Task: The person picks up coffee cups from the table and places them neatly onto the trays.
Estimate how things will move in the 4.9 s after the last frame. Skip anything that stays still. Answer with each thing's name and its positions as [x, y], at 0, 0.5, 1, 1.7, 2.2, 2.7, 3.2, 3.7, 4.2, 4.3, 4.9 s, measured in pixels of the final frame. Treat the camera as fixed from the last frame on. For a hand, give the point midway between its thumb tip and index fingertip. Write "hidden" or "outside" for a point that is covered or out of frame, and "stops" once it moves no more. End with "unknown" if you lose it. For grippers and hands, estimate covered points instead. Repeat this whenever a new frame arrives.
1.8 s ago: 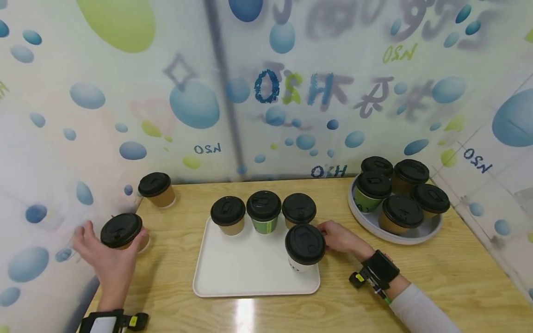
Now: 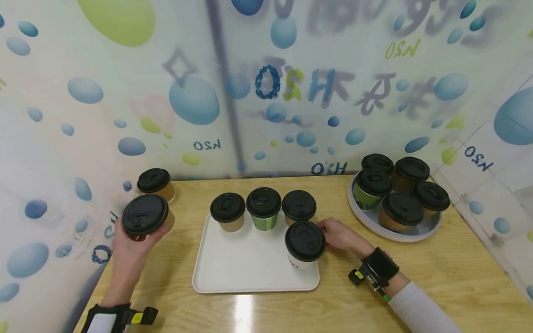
brown paper coffee cup with black lid: [148, 217] [170, 222] [195, 229] [243, 243] [263, 249] stops
left hand: [146, 217] [169, 223] [192, 231] [239, 240] [258, 247] [253, 247] [212, 237] [168, 199] [145, 185] [145, 185] [148, 188]

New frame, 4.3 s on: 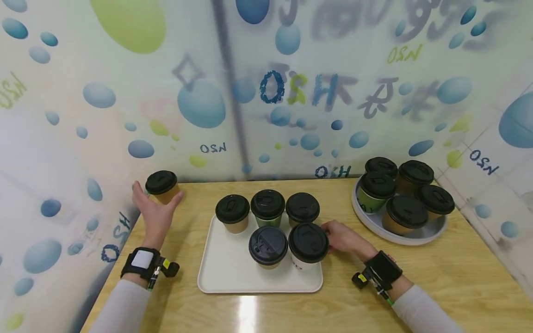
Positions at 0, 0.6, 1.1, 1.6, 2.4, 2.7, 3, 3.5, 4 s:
brown paper coffee cup with black lid: [164, 187] [165, 187] [165, 187] [165, 186] [177, 183] [183, 188] [186, 198] [197, 221] [211, 235]
left hand: [154, 186] [155, 190] [160, 190] [161, 187] [176, 183] [183, 191] [186, 201] [194, 224] [209, 237]

